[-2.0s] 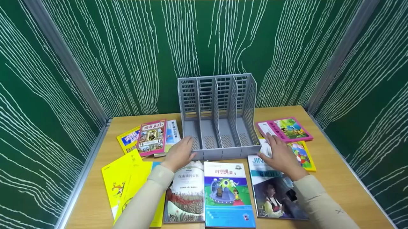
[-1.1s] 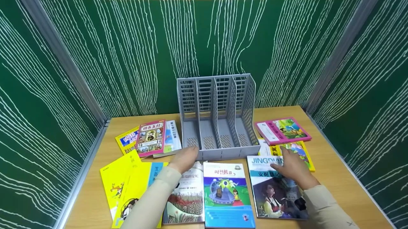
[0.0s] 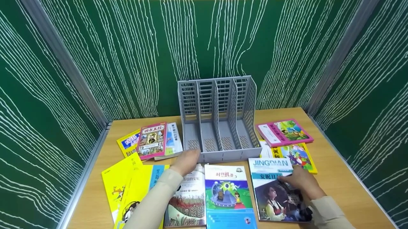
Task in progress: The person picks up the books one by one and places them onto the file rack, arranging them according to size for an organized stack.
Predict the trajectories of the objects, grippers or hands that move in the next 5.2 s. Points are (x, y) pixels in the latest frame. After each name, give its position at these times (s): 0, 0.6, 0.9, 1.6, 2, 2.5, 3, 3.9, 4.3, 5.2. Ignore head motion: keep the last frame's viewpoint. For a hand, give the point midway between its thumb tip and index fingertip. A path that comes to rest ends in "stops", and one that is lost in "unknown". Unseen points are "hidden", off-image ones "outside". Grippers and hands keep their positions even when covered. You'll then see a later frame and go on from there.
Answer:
teal and white JINGDIAN book: (277, 188) (277, 188) (276, 187) (278, 183) (283, 181) (289, 177) (290, 165) (275, 151) (262, 149) (235, 155)
left hand: (207, 154) (207, 153) (207, 153) (206, 154) (206, 154) (206, 153) (207, 155) (207, 147) (209, 141) (216, 138)
right hand: (290, 172) (287, 171) (289, 170) (299, 161) (306, 157) (309, 152) (311, 143) (298, 132) (284, 129) (255, 137)

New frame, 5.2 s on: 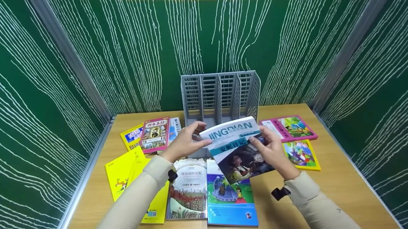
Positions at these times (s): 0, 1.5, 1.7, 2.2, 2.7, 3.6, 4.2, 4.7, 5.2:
teal and white JINGDIAN book: (238, 151) (211, 139) (206, 133) (185, 115) (171, 104) (185, 109) (188, 115) stops
left hand: (218, 133) (207, 131) (199, 125) (176, 115) (165, 108) (185, 105) (190, 110) stops
right hand: (258, 132) (249, 127) (251, 127) (247, 137) (245, 143) stops

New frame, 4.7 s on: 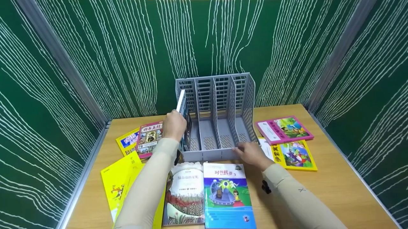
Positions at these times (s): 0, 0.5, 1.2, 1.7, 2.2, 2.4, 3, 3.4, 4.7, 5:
left hand: (188, 115) (188, 114) (189, 115) (184, 110) (189, 125) (192, 133) (204, 147) (206, 153) stops
right hand: (242, 149) (242, 147) (242, 147) (245, 144) (245, 154) (244, 157) (241, 166) (240, 169) (243, 175) (243, 174)

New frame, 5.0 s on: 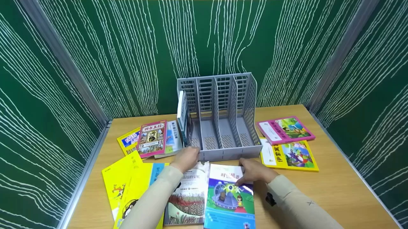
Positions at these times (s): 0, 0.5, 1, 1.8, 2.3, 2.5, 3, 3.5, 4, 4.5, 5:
blue and white book with cartoon time machine: (229, 197) (230, 197) (231, 195) (231, 193) (232, 186) (232, 185) (229, 177) (220, 156) (206, 136) (193, 121) (181, 111)
left hand: (207, 153) (208, 154) (207, 153) (223, 150) (229, 160) (228, 161) (227, 158) (214, 142) (197, 128) (183, 119) (172, 114)
right hand: (244, 174) (245, 169) (248, 167) (242, 156) (241, 150) (241, 149) (242, 142) (256, 129) (250, 138) (245, 147) (247, 149)

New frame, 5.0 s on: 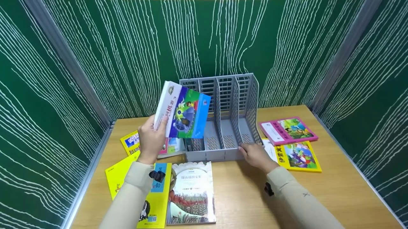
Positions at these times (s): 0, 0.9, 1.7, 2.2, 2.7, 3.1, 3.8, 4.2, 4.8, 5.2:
blue and white book with cartoon time machine: (183, 111) (180, 109) (196, 122) (195, 122) stops
left hand: (174, 114) (178, 111) (200, 119) (199, 116) (202, 114) (200, 114) (195, 112) (201, 123) (203, 152) (204, 153)
right hand: (249, 149) (249, 150) (248, 149) (248, 150) (248, 150) (249, 150) (246, 146) (237, 154) (221, 184) (211, 197)

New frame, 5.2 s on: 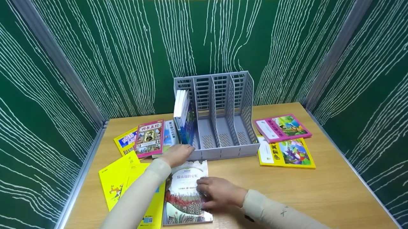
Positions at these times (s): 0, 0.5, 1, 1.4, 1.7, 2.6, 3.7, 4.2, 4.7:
white book with red flower field cover: (187, 191) (189, 192) (204, 194) (211, 192) (211, 191) (211, 191) (218, 186) (220, 171) (217, 166)
left hand: (200, 152) (201, 152) (201, 152) (201, 152) (200, 153) (200, 153) (205, 146) (211, 144) (211, 151)
right hand: (207, 196) (204, 191) (219, 191) (226, 188) (228, 179) (228, 173) (232, 163) (237, 149) (237, 149)

